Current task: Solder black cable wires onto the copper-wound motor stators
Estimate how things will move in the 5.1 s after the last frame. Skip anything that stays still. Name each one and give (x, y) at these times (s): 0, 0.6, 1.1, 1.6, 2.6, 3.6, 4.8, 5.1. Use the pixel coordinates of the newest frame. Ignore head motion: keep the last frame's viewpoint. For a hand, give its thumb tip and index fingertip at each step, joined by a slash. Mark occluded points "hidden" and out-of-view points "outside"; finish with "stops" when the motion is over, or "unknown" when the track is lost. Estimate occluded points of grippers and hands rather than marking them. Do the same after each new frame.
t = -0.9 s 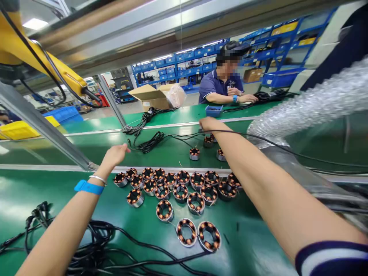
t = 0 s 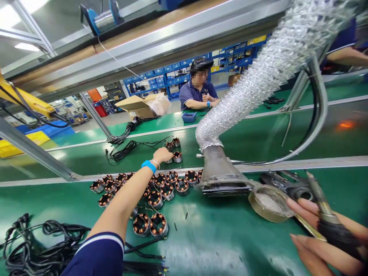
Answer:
copper-wound stator: (168, 159) (169, 170) (206, 274) outside outside outside stops
copper-wound stator: (178, 157) (167, 182) (205, 218) (205, 218) (205, 218) (208, 224) (229, 274) (230, 273)
left hand: (170, 158)/(167, 155) (165, 178)/(159, 176) (201, 248)/(200, 234) outside/(207, 260) outside (207, 237)/(209, 230) (212, 255)/(202, 264) (215, 267)/(209, 268)

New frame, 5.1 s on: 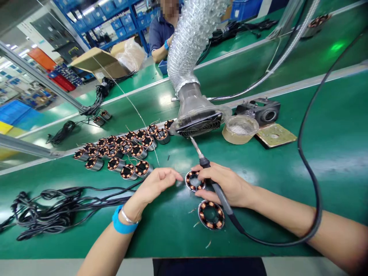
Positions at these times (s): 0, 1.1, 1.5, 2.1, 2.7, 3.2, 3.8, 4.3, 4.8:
soldering iron: (214, 182) hidden hidden hidden (210, 214) (207, 202) (194, 213) (207, 205) (246, 224)
black power cable: hidden hidden (90, 203) (85, 224) (143, 218) (152, 207) (149, 215) (155, 210) (152, 205)
left hand: (184, 181)/(184, 185) (139, 186)/(142, 189) (104, 190)/(105, 189) (88, 218)/(86, 218) (169, 206)/(175, 208) (181, 187)/(186, 197) (181, 197)/(182, 203) (183, 195)/(182, 202) (181, 188)/(179, 195)

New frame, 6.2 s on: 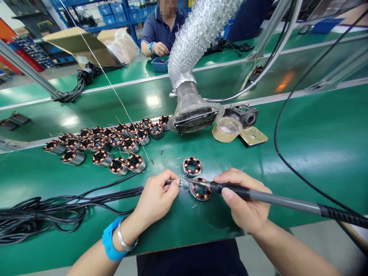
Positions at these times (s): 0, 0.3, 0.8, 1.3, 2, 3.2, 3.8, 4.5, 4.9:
soldering iron: (248, 194) (245, 206) (250, 213) (255, 204) (207, 196) (255, 197) (253, 195) (257, 215) (259, 205)
right hand: (223, 188)/(218, 183) (221, 201)/(213, 193) (228, 203)/(222, 193) (236, 194)/(234, 179) (192, 185)/(184, 190) (231, 189)/(228, 171) (229, 190)/(221, 184) (234, 206)/(224, 195) (238, 197)/(241, 180)

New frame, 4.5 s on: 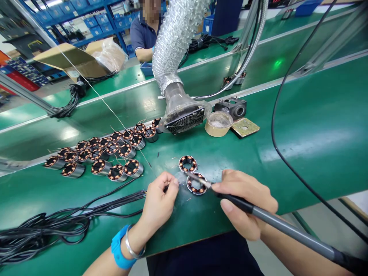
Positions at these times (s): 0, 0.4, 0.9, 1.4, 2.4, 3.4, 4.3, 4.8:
soldering iron: (244, 205) (246, 196) (212, 192) (209, 200) (211, 196) (245, 209) (239, 230) (246, 226)
right hand: (225, 200)/(213, 190) (228, 190)/(227, 173) (195, 182)/(191, 184) (194, 190)/(186, 194) (193, 189)/(187, 177) (223, 203)/(213, 195) (222, 219)/(206, 211) (229, 214)/(213, 205)

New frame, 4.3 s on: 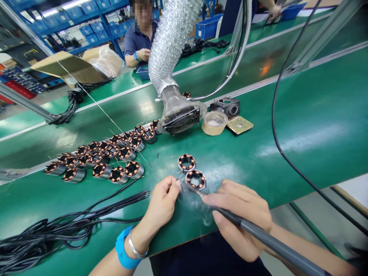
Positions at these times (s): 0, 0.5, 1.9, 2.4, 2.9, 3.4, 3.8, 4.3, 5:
soldering iron: (236, 219) (242, 214) (212, 186) (205, 182) (197, 180) (195, 182) (208, 185) (217, 169) (230, 145)
copper-wound stator: (195, 180) (195, 180) (194, 179) (193, 178) (195, 182) (197, 185) (199, 187) (202, 193) (206, 202)
black power cable: (154, 209) (154, 208) (152, 205) (153, 204) (154, 203) (151, 221) (147, 224) stops
copper-wound stator: (209, 86) (209, 86) (209, 86) (209, 86) (209, 86) (209, 86) (209, 86) (114, 124) (115, 116)
copper-wound stator: (186, 96) (186, 96) (186, 96) (186, 96) (186, 96) (186, 96) (186, 96) (186, 96) (126, 121)
left hand: (181, 180)/(176, 194) (181, 180)/(177, 193) (176, 181)/(176, 191) (182, 185)/(181, 192) (182, 185)/(186, 190) (184, 213)/(190, 194) (147, 171)/(157, 168) (118, 118)/(113, 118) (124, 127)/(118, 127)
right hand: (221, 211)/(205, 203) (226, 205)/(211, 197) (199, 183)/(195, 182) (194, 184)/(189, 183) (189, 181)/(180, 180) (190, 179)/(179, 178) (198, 189)/(192, 185) unknown

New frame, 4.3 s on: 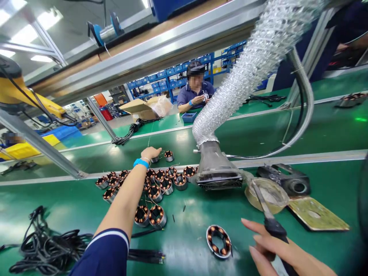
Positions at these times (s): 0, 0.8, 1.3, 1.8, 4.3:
soldering iron: outside (298, 257) (262, 272) outside hidden
copper-wound stator: (219, 241) (219, 241) (219, 241) (223, 269) hidden
copper-wound stator: (155, 158) (159, 157) (174, 218) stops
copper-wound stator: (169, 156) (166, 166) (183, 201) stops
left hand: (159, 152)/(156, 150) (162, 164)/(158, 162) (175, 206)/(177, 204) (202, 243)/(199, 261) (144, 243)/(139, 247)

